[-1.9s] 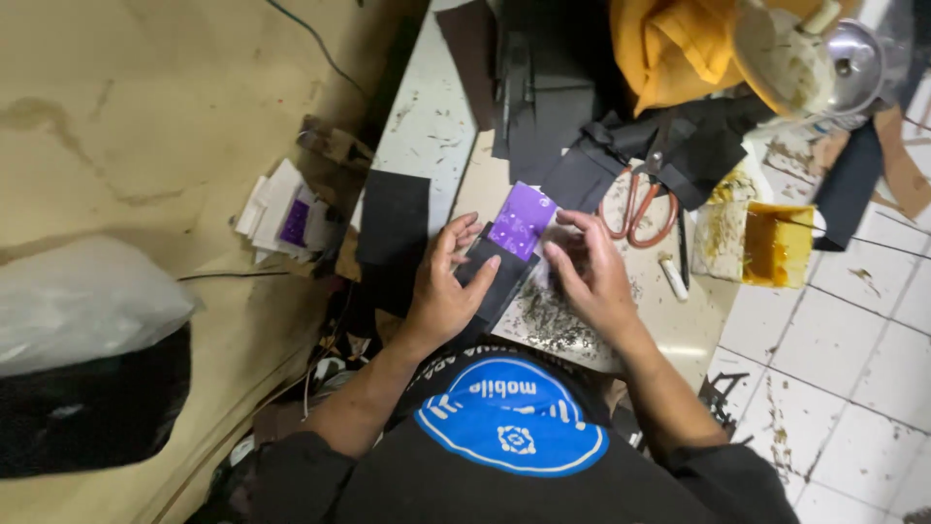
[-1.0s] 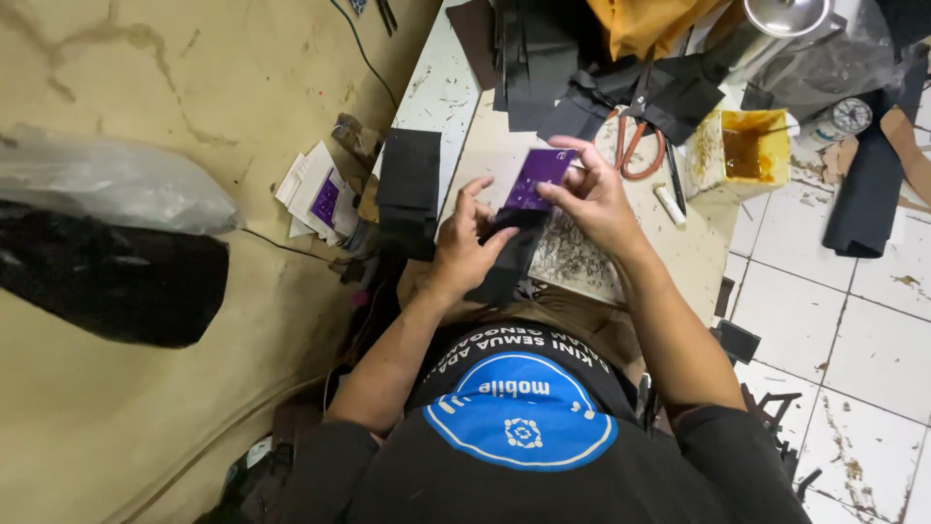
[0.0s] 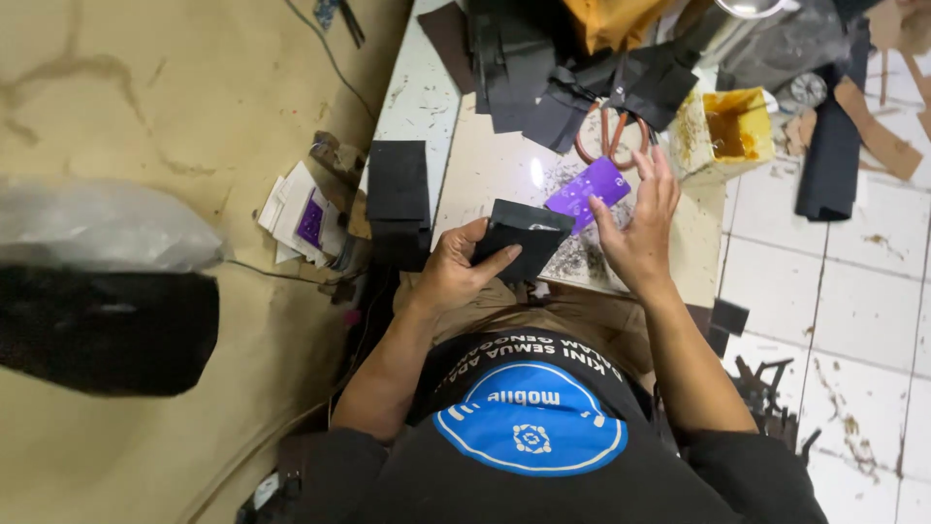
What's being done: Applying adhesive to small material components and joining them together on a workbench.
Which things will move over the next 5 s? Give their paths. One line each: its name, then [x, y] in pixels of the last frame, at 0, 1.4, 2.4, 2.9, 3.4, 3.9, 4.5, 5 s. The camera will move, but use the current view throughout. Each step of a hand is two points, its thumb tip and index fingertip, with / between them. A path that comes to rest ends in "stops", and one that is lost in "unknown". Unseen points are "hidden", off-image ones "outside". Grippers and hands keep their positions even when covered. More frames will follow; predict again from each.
purple plastic card: [586, 195] [592, 182] [590, 186] [610, 203] [618, 201] [637, 183] [623, 187] [608, 181]
black fabric card pocket: [519, 242] [531, 189] [398, 172] [396, 186] stops
black fabric card pocket: [557, 119] [557, 119] [557, 119] [506, 175] [527, 216] [526, 202] [515, 224] [519, 229]
left hand: [520, 252]/[522, 232] [529, 146]/[532, 143] [430, 186]/[366, 140] [512, 193]/[478, 121] [529, 233]/[510, 171] [523, 211]/[527, 207] [527, 222]/[508, 185] [538, 210]/[550, 177]
right hand: [590, 199]/[635, 154] [586, 171]/[618, 124] [586, 184]/[619, 148] [625, 200]/[670, 168] [639, 197]/[667, 175] [658, 188]/[685, 168] [643, 191]/[669, 167] [633, 185]/[660, 158]

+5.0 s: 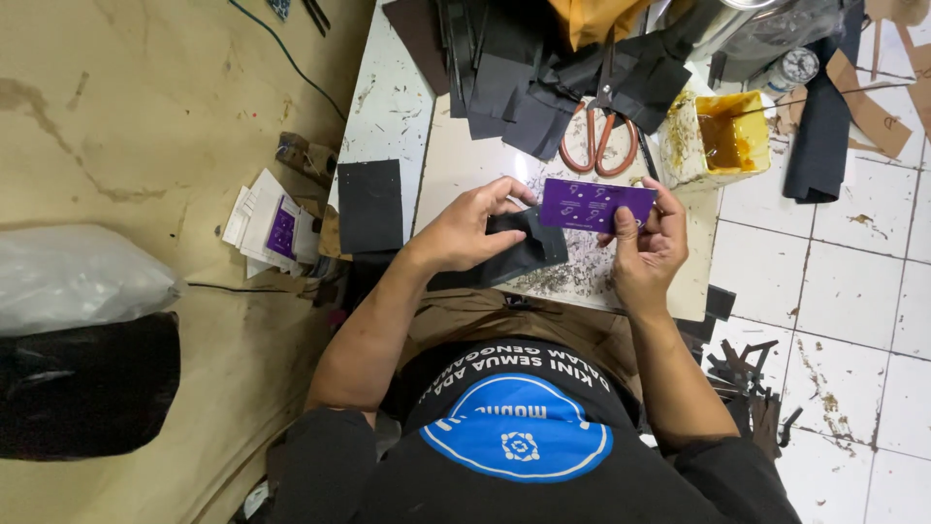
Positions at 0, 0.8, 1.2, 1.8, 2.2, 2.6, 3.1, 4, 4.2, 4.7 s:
purple plastic card: [598, 207] [600, 228] [598, 233] [590, 240] [578, 233] [565, 234] stops
small white glue applicator: [649, 195] [649, 195] [649, 195] [649, 195] [649, 195] [649, 195] [654, 201] [757, 125] [739, 120] [765, 133]
left hand: [523, 240]/[535, 205] [538, 224]/[546, 203] [537, 223]/[548, 205] [537, 232]/[559, 219] [533, 274]/[545, 199] [525, 258]/[543, 192] [535, 275]/[530, 191] stops
right hand: [624, 211]/[652, 181] [630, 230]/[655, 190] [629, 234]/[642, 192] [619, 233]/[626, 191] [603, 224]/[611, 187] [583, 230]/[599, 192] [650, 224]/[663, 207] [754, 125]/[762, 109] [741, 119]/[746, 102] [778, 119]/[773, 110]

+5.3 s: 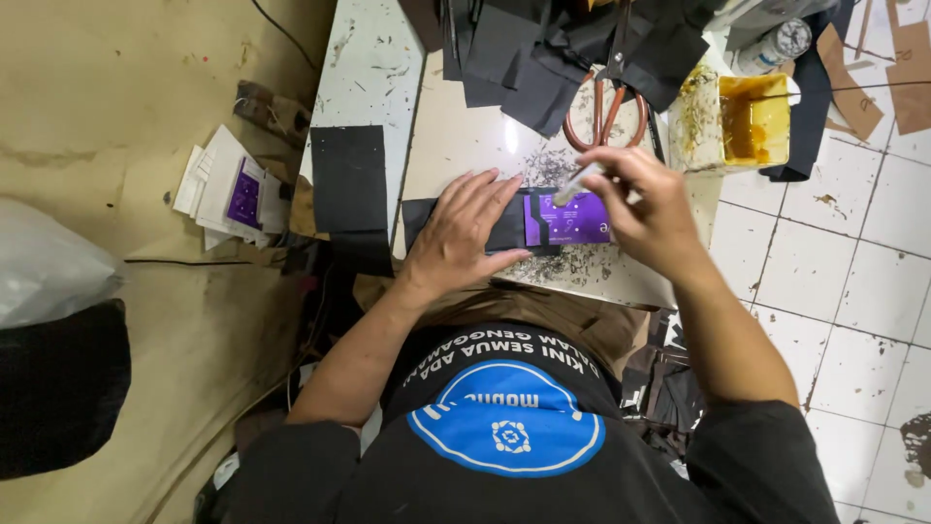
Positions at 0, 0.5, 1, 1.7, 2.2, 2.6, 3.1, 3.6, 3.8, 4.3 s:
small white glue applicator: [576, 185] [547, 180] [549, 182] [560, 218] [557, 221] [554, 209] [553, 178] [556, 211] [555, 213] [558, 236]
right hand: [580, 186]/[576, 166] [551, 178]/[549, 163] [552, 179]/[548, 163] [562, 216]/[549, 201] [560, 220]/[548, 204] [558, 210]/[553, 194] [553, 179]/[551, 165] [554, 209]/[551, 194] [560, 213]/[546, 195] [566, 234]/[553, 219]

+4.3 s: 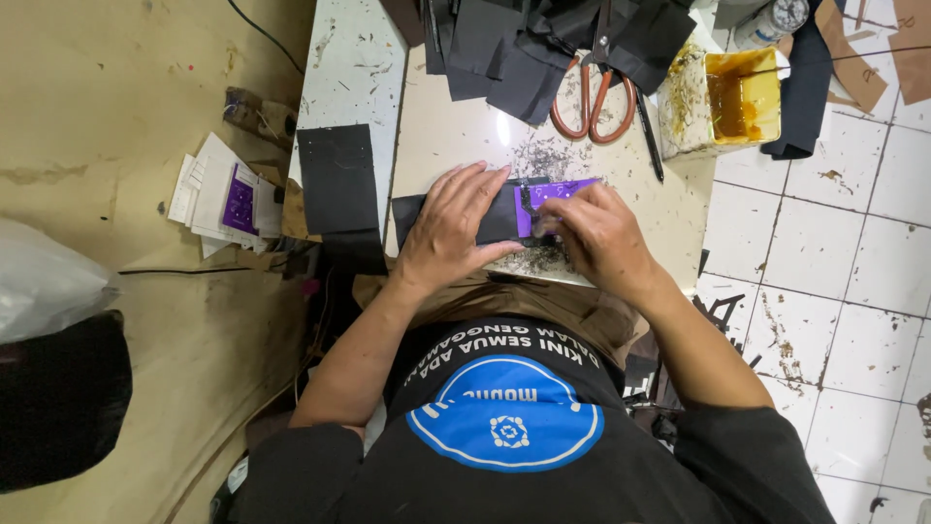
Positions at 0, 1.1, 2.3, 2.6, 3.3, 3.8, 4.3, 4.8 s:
purple plastic card: [559, 205] [526, 175] [495, 140] stops
black fabric card pocket: [484, 217] [475, 238] [505, 223] stops
small white glue applicator: [550, 224] [773, 92] [547, 179] [545, 181] [573, 207] [484, 185] [486, 236] [662, 184]
left hand: [522, 250]/[511, 168] [494, 222]/[503, 183] [462, 170]/[459, 116] [468, 175]/[465, 117] [463, 179]/[469, 124] [463, 173]/[466, 123] [466, 174]/[466, 123] [468, 180]/[467, 126]
right hand: [558, 222]/[543, 207] [787, 90]/[787, 73] [549, 172]/[548, 159] [548, 175]/[547, 160] [579, 202]/[574, 188] [483, 184]/[484, 177] [483, 238]/[484, 230] [674, 185]/[683, 180]

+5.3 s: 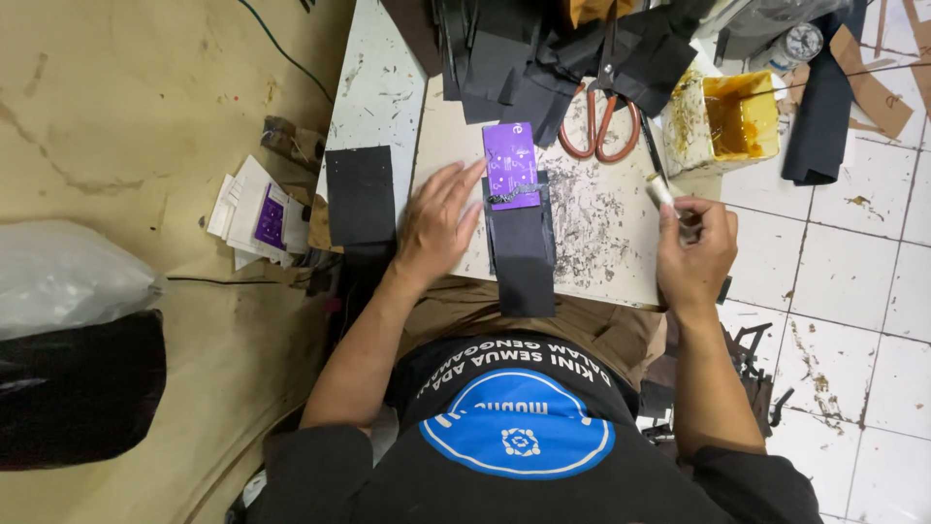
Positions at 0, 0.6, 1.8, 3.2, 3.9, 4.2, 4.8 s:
left hand: [480, 203]/[484, 160] [518, 297]/[530, 288] [494, 218]/[486, 226] [494, 208]/[485, 219] [494, 218]/[483, 227] stops
right hand: [665, 208]/[679, 209] [585, 235]/[588, 224] [532, 224]/[532, 211] [532, 219]/[528, 205] [563, 211]/[552, 193] [562, 227]/[552, 208] [536, 222]/[516, 203]

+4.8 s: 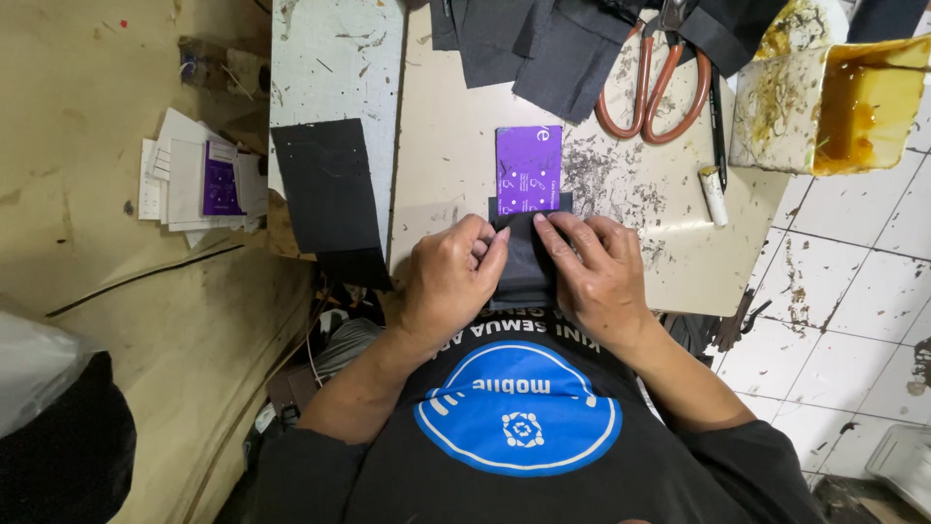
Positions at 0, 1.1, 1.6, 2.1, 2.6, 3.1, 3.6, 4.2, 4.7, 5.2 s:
black fabric card pocket: [528, 255] [538, 262] [532, 276] [531, 275] [535, 244] [532, 296] [558, 326] [549, 296] [548, 294] [545, 290]
left hand: [505, 236]/[493, 245] [557, 320]/[534, 247] [475, 272]/[495, 243] [472, 268]/[505, 236] [569, 359]/[590, 286] [522, 403]/[486, 403] [516, 376]/[499, 376] [556, 314]/[533, 269] [545, 317]/[524, 270] [549, 323]/[524, 272]
right hand: [561, 247]/[536, 219] [578, 258]/[558, 230] [516, 239]/[535, 193] [505, 299]/[527, 220] [573, 199]/[570, 140] [466, 294]/[493, 231] [792, 252]/[732, 144] [536, 257]/[571, 192] [537, 248]/[555, 190] [538, 243]/[537, 208]

